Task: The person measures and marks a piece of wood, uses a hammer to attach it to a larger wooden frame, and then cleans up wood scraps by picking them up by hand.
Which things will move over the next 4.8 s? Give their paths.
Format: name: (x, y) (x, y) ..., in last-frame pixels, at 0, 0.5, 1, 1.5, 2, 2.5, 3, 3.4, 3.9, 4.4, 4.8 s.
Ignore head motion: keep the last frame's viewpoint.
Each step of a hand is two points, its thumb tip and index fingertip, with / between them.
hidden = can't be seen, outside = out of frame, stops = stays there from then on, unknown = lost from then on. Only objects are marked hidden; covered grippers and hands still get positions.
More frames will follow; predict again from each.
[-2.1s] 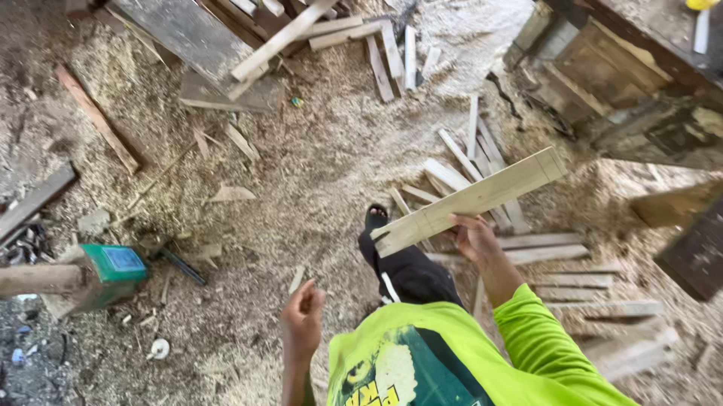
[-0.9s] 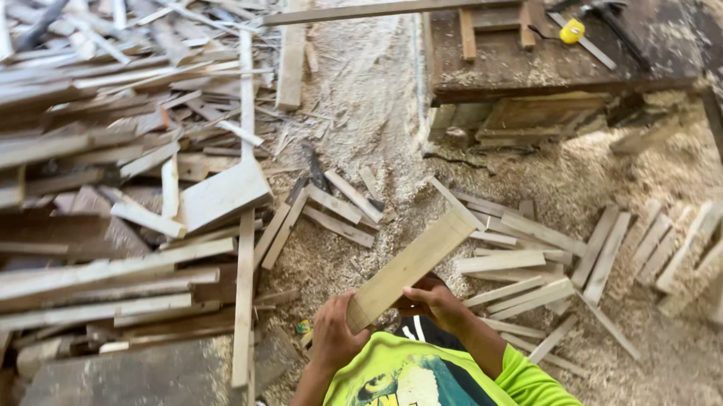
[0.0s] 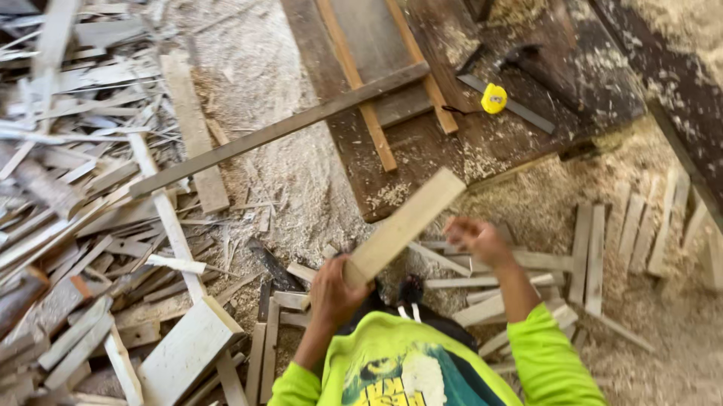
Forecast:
pale wooden plank with notched end: (393, 237) (364, 157) (373, 154) (383, 143) (383, 143) (383, 143) (383, 143) (383, 143) (385, 148) (359, 110) (353, 118)
yellow tape measure: (494, 99) (451, 155) (458, 202) (389, 166) (311, 172) (312, 168) (317, 170) (340, 167) (456, 188) (461, 190) (464, 194)
left hand: (367, 285)/(348, 259) (338, 178)/(335, 157) (354, 176)/(350, 148) (397, 188)/(396, 170) (319, 191)/(310, 193) (324, 182)/(314, 186) (330, 182)/(317, 187) (353, 174)/(342, 176) (374, 176)/(373, 144) (341, 132)/(337, 112) (347, 139)/(338, 114)
right hand: (449, 231)/(445, 228) (446, 166)/(469, 156) (458, 206)/(478, 207) (399, 187)/(394, 190) (453, 176)/(453, 175) (459, 189)/(460, 189) (462, 186)/(463, 187) (401, 193)/(396, 194) (454, 188)/(463, 195) (459, 189)/(469, 195) (462, 193)/(474, 197)

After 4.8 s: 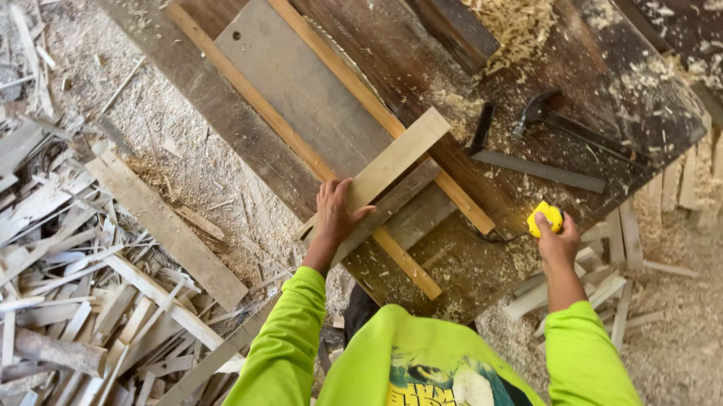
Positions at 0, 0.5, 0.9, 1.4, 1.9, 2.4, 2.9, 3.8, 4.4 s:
pale wooden plank with notched end: (375, 178) (386, 179) (396, 181) (417, 179) (453, 163) (436, 173) (425, 171) (414, 175) (412, 168)
yellow tape measure: (544, 219) (534, 203) (584, 157) stops
black claw hammer: (576, 131) (576, 131) (576, 131) (576, 131) (576, 131) (576, 131) (576, 131) (637, 73) (628, 94)
metal try square with black handle: (521, 166) (521, 166) (521, 166) (521, 166) (521, 166) (521, 166) (528, 127) (581, 102) (587, 121)
left hand: (376, 208)/(350, 175) (412, 198)/(398, 158) (414, 204)/(408, 166) (425, 210)/(420, 170) (458, 192)/(458, 150) (446, 200)/(442, 159) (440, 202)/(434, 162) (432, 202)/(421, 162) (436, 195)/(424, 157)
right hand: (539, 215)/(552, 210) (524, 198)/(542, 196) (531, 186)/(543, 178) (656, 163)/(628, 164) (706, 126)/(668, 138) outside (576, 144)/(588, 140) (619, 115)/(630, 119) (484, 165)/(502, 137)

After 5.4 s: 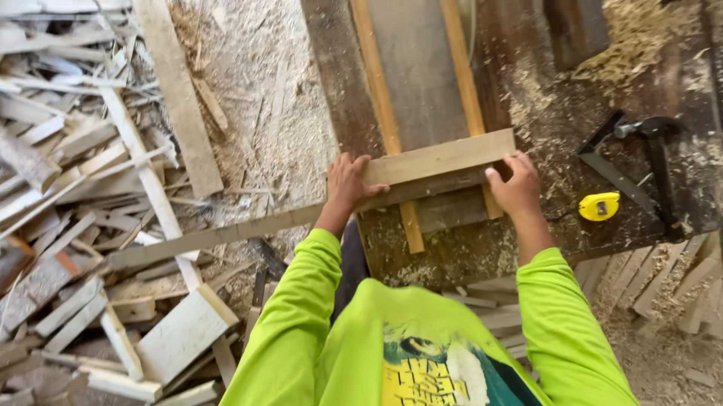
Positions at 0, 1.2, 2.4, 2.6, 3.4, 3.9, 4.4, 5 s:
pale wooden plank with notched end: (423, 165) (414, 194) (384, 137) (384, 134) (386, 131) (396, 153) (400, 205) (447, 260)
wooden saw sled with long crossbar: (438, 185) (428, 163) (412, 98) (411, 93) (410, 93) (421, 114) (443, 133) (443, 133)
left hand: (386, 190)/(367, 158) (377, 218)/(361, 190) (384, 149)/(380, 116) (382, 146)/(378, 113) (383, 146)/(376, 114) (395, 169)/(389, 136) (409, 220)/(401, 188) (457, 279)/(459, 249)
right hand: (490, 172)/(506, 158) (435, 198)/(428, 169) (406, 135)/(399, 109) (404, 132)/(397, 105) (401, 134)/(396, 106) (412, 159)/(408, 131) (433, 209)/(439, 178) (652, 230)/(675, 223)

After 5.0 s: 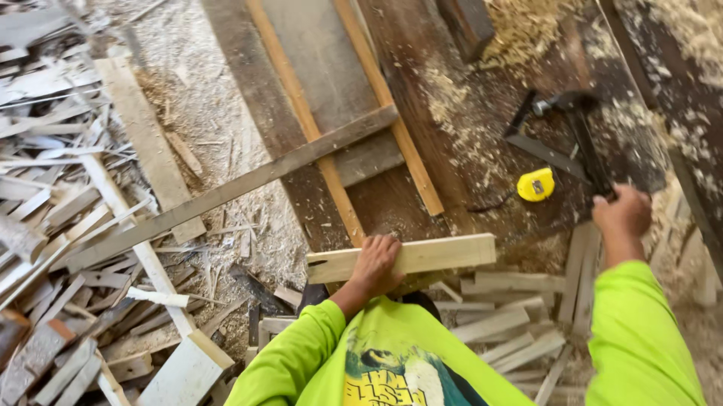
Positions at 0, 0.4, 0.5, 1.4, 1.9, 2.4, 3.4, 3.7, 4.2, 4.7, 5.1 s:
pale wooden plank with notched end: (402, 258) (412, 264) (417, 266) (405, 275) (405, 275) (405, 275) (405, 275) (405, 275) (405, 275) (402, 259) (311, 202)
black claw hammer: (584, 141) (597, 117) (580, 114) (208, 136) (224, 148) (233, 141) (475, 175) (545, 209) (540, 197) (508, 188) (508, 188)
wooden saw sled with long crossbar: (352, 131) (352, 131) (352, 131) (331, 164) (305, 162) (326, 167) (351, 137) stops
left hand: (401, 274)/(399, 244) (401, 269)/(383, 236) (364, 256)/(343, 232) (252, 204)/(238, 205) (245, 202)/(233, 201) (251, 188)/(253, 195) (309, 222)/(310, 219) (424, 222)/(422, 221) (449, 246)/(442, 231) (390, 277)/(387, 245) (333, 231)/(317, 220)
right hand: (596, 197)/(617, 187) (615, 189)/(634, 193) (600, 170)/(618, 178) (153, 75)/(184, 94) (181, 114)/(198, 127) (202, 75)/(219, 94) (631, 147)/(605, 169) (691, 267)/(647, 255) (630, 239)/(597, 232) (599, 264)/(567, 259) (524, 249)/(529, 248)

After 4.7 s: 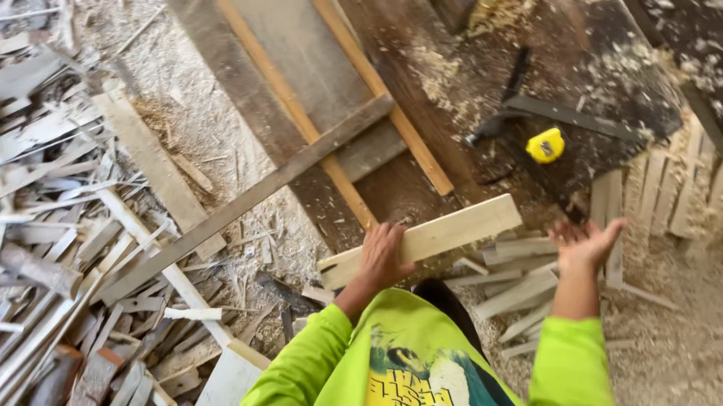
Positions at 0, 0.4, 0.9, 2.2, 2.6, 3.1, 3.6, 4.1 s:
pale wooden plank with notched end: (419, 242) (322, 197) (312, 178) (350, 139) (363, 134) (356, 116) (354, 111) (351, 103)
wooden saw sled with long crossbar: (348, 127) (348, 127) (348, 127) (359, 146) (361, 150) (348, 136) (345, 133) (340, 125)
left hand: (410, 261)/(403, 229) (348, 221)/(330, 213) (334, 185)/(318, 180) (278, 172)/(268, 166) (292, 169)/(289, 164) (294, 155)/(267, 142) (288, 147)/(273, 139) (326, 157)/(307, 119)
right hand: (624, 222)/(588, 222) (544, 217)/(549, 215) (307, 226)/(328, 173) (364, 136)/(332, 115) (359, 167)/(340, 125) (349, 151)/(335, 120) (344, 145)/(334, 112) (340, 142)/(332, 109)

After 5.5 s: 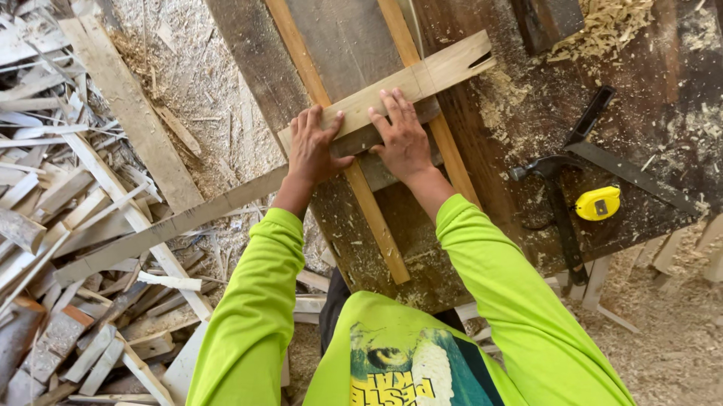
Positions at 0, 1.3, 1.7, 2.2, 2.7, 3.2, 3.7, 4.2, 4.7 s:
left hand: (349, 162)/(339, 114) (351, 146)/(348, 125) (358, 164)/(343, 118) (356, 160)/(342, 113) (354, 156)/(340, 109) (357, 159)/(345, 113) (365, 172)/(351, 126) (361, 164)/(347, 116) (357, 153)/(343, 105)
right hand: (371, 148)/(371, 111) (376, 160)/(378, 121) (376, 152)/(375, 115) (373, 148)/(372, 110) (373, 143)/(371, 106) (375, 149)/(375, 111) (380, 160)/(382, 124) (379, 151)/(378, 114) (375, 140)/(373, 103)

